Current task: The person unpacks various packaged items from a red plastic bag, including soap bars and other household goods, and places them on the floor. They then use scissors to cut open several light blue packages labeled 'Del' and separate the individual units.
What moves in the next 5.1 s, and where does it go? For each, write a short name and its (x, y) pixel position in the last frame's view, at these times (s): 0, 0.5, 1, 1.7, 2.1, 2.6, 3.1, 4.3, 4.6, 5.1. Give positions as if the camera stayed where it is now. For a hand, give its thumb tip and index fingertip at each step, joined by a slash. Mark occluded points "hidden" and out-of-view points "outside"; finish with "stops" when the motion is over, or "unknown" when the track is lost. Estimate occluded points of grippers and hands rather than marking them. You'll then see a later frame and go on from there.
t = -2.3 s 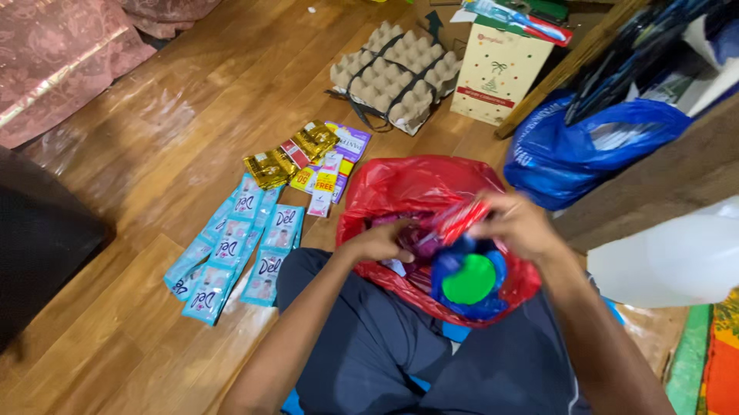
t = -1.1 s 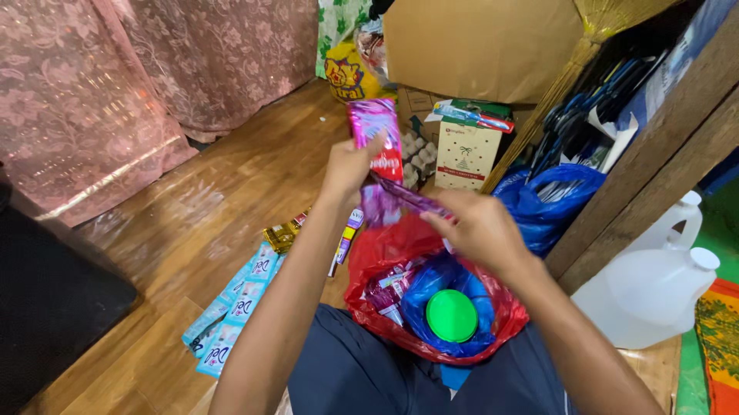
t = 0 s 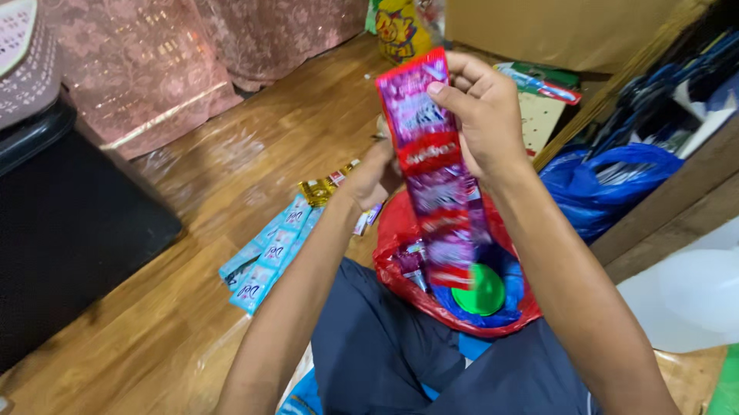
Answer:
red and purple Colgate sachet strip: (430, 167) (363, 179) (344, 192) stops
purple Calla sachet strip: (410, 265) (410, 265) (410, 265) (420, 261) (463, 232) (483, 138) (464, 169) (380, 167) (363, 180) (336, 200)
left hand: (392, 130)/(428, 122) (374, 179)/(369, 154) (338, 198)/(322, 199) (413, 249)/(424, 230) (447, 230)/(455, 217) (495, 88)/(505, 80) (451, 84)/(469, 99) (329, 81)/(350, 53) (327, 158)/(321, 111) (270, 150)/(245, 125)
right hand: (429, 85)/(427, 61) (410, 116)/(407, 102) (430, 193)/(422, 195) (432, 259)/(427, 244) (468, 212)/(466, 192) (491, 170)/(491, 147) (536, 112)/(534, 121) (365, 193)/(372, 167) (342, 184)/(347, 170) (303, 209)/(305, 193)

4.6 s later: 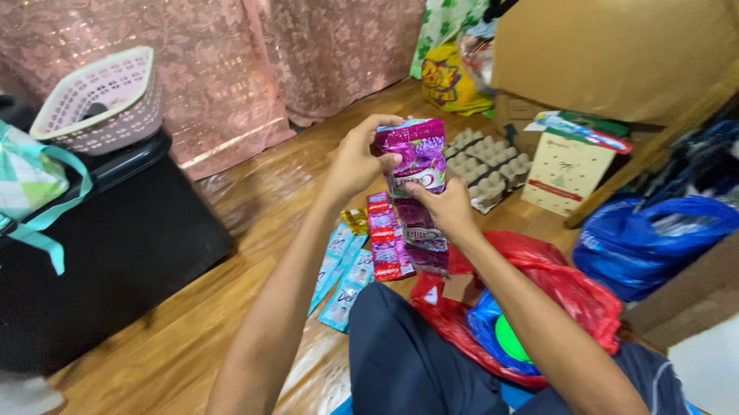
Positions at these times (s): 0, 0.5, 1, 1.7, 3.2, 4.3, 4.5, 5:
red plastic bag: (525, 288) (525, 288) (525, 288) (525, 288) (510, 265) (494, 272) stops
purple Calla sachet strip: (416, 190) (384, 206) (348, 205) (324, 203) stops
purple Calla sachet strip: hidden hidden hidden hidden (489, 245) (444, 182) (406, 206) (349, 169)
left hand: (398, 160)/(398, 122) (345, 155)/(327, 133) (322, 232)/(316, 222) (356, 217)/(360, 208) (451, 212)/(483, 195) (447, 193)/(444, 181) (405, 199)/(407, 187) (311, 230)/(306, 228)
right hand: (407, 185)/(411, 174) (366, 207)/(368, 194) (347, 169)/(350, 161) (457, 211)/(449, 212) (504, 242)/(506, 236) (465, 119)/(464, 114) (408, 162)/(400, 161) (369, 112)/(366, 109)

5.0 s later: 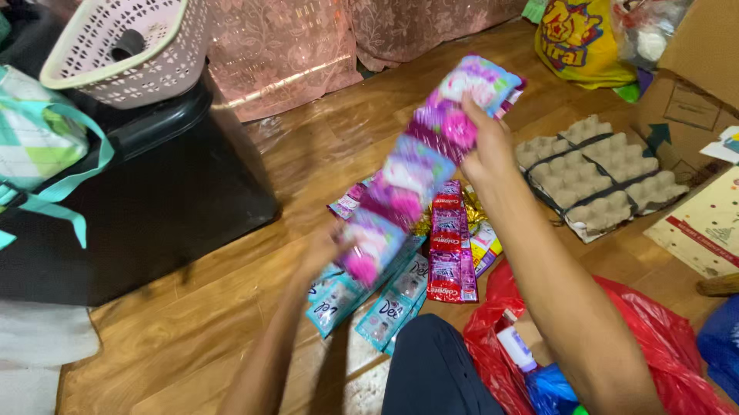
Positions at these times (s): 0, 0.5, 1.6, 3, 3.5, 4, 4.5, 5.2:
red plastic bag: (589, 334) (589, 334) (605, 320) (617, 321) (617, 321) (617, 321) (617, 321) (585, 283)
purple Calla sachet strip: (421, 167) (400, 160) stops
white Calla soap bars: hidden hidden hidden (649, 345) (529, 289) (407, 226) (378, 179) (399, 174)
left hand: (361, 242)/(356, 236) (361, 222)/(350, 203) (497, 287)/(507, 236) (648, 384)/(629, 325) (492, 296)/(508, 285) (414, 250)/(412, 240) (397, 193)/(384, 171) (553, 301)/(564, 291)
right hand: (468, 99)/(464, 92) (524, 231)/(513, 232) (522, 261)/(517, 266) (678, 339)/(639, 321) (540, 273)/(529, 265) (424, 221)/(417, 224) (519, 243)/(503, 231) (606, 284)/(618, 256)

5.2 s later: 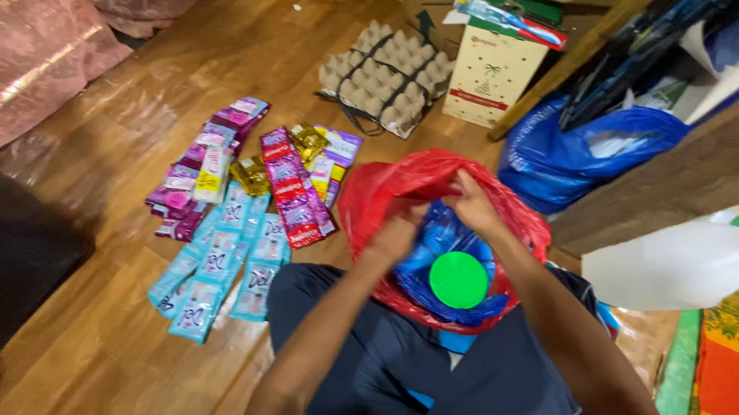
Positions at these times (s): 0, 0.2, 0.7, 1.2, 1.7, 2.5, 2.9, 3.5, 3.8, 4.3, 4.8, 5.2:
red plastic bag: (433, 202) (448, 202) (459, 210) stops
small pink bottle: hidden hidden hidden hidden (446, 207) (450, 226) (460, 240) (432, 221) (441, 168) (299, 181) (286, 118) (286, 118)
small pink and white bottles: hidden hidden hidden hidden hidden (415, 233) (400, 234) (396, 245) (392, 254) (270, 182) (273, 148) (273, 148)
small blue plastic bag: (441, 248) (441, 248) (441, 248) (441, 248) (441, 248) (441, 248) (441, 248) (441, 248) (441, 248) (441, 248) (441, 248) (465, 229)
left hand: (411, 230)/(418, 217) (393, 221)/(398, 196) (405, 272)/(402, 244) (385, 204)/(386, 192) (392, 201)/(394, 195) (432, 273)/(427, 242) (416, 241)/(411, 227) (418, 263)/(407, 238) (396, 258)/(397, 235) (271, 175)/(263, 172) (327, 201)/(328, 192) (447, 256)/(442, 225)
right hand: (443, 199)/(444, 171) (431, 208)/(430, 201) (421, 207)/(427, 201) (412, 197)/(416, 184) (437, 198)/(449, 204) (442, 251)/(470, 223) (447, 249)/(475, 242) (426, 218)/(426, 210) (432, 165)/(420, 168) (307, 165)/(310, 165) (424, 196)/(410, 200) (471, 275)/(479, 254)

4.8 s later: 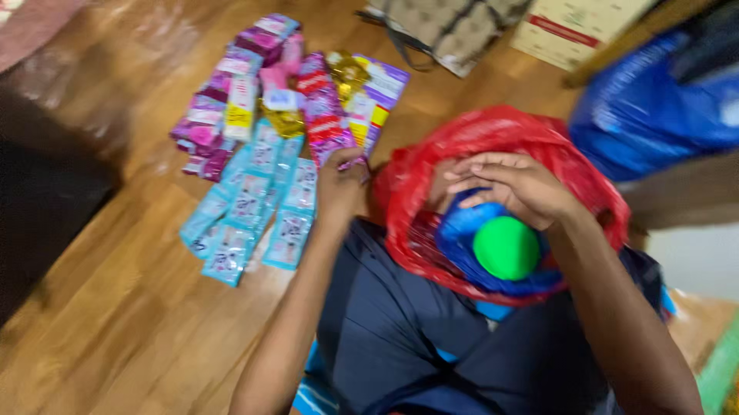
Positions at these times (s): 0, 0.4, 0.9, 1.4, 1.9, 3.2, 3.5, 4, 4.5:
red plastic bag: (502, 184) (502, 184) (502, 184) (528, 179) (514, 186) (550, 82) (535, 110) (517, 125) (517, 125)
jar with green lid: (506, 248) (510, 254) (549, 249) (589, 223) (524, 210) hidden hidden hidden hidden
small blue plastic bag: (473, 231) (511, 204) (491, 212) (442, 209) (469, 223) (528, 148) stops
black-handled scissors: hidden hidden hidden (553, 292) (553, 292) (553, 292) (553, 292) (544, 302) (546, 220)
left hand: (359, 164)/(360, 152) (489, 234)/(489, 200) (479, 231)/(458, 191) (426, 183)/(422, 159) (475, 227)/(466, 197) (490, 65)/(498, 37) (517, 128)/(511, 103) (475, 234)/(445, 175) (426, 211)/(411, 168)
right hand: (479, 168)/(459, 171) (512, 256)/(523, 232) (572, 236)/(578, 239) (625, 218)/(637, 206) (552, 206)/(543, 203) (669, 44)/(672, 27) (597, 147)/(619, 123) (531, 296)/(523, 271) (522, 226)/(536, 197)

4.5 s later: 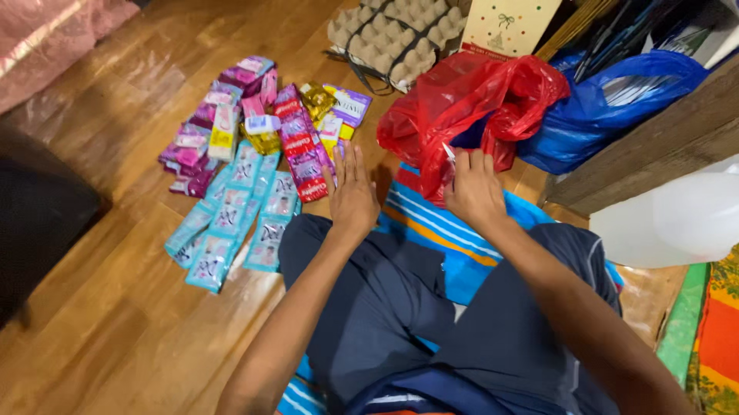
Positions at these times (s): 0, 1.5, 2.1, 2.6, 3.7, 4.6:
black-handled scissors: (450, 158) hidden hidden hidden (235, 224) (227, 256)
light blue Del sachet strip: (273, 221) (273, 221) (273, 221) (273, 221) (253, 244) (224, 243)
left hand: (373, 183)/(354, 146) (329, 190)/(257, 147) (192, 227)/(133, 208) (138, 225)/(82, 217) (252, 285)/(213, 276) (177, 251)/(183, 246)
right hand: (452, 185)/(459, 160) (359, 146)/(355, 77) (234, 171)/(207, 123) (169, 181)/(144, 142) (268, 226)/(259, 216) (233, 230)/(235, 238)

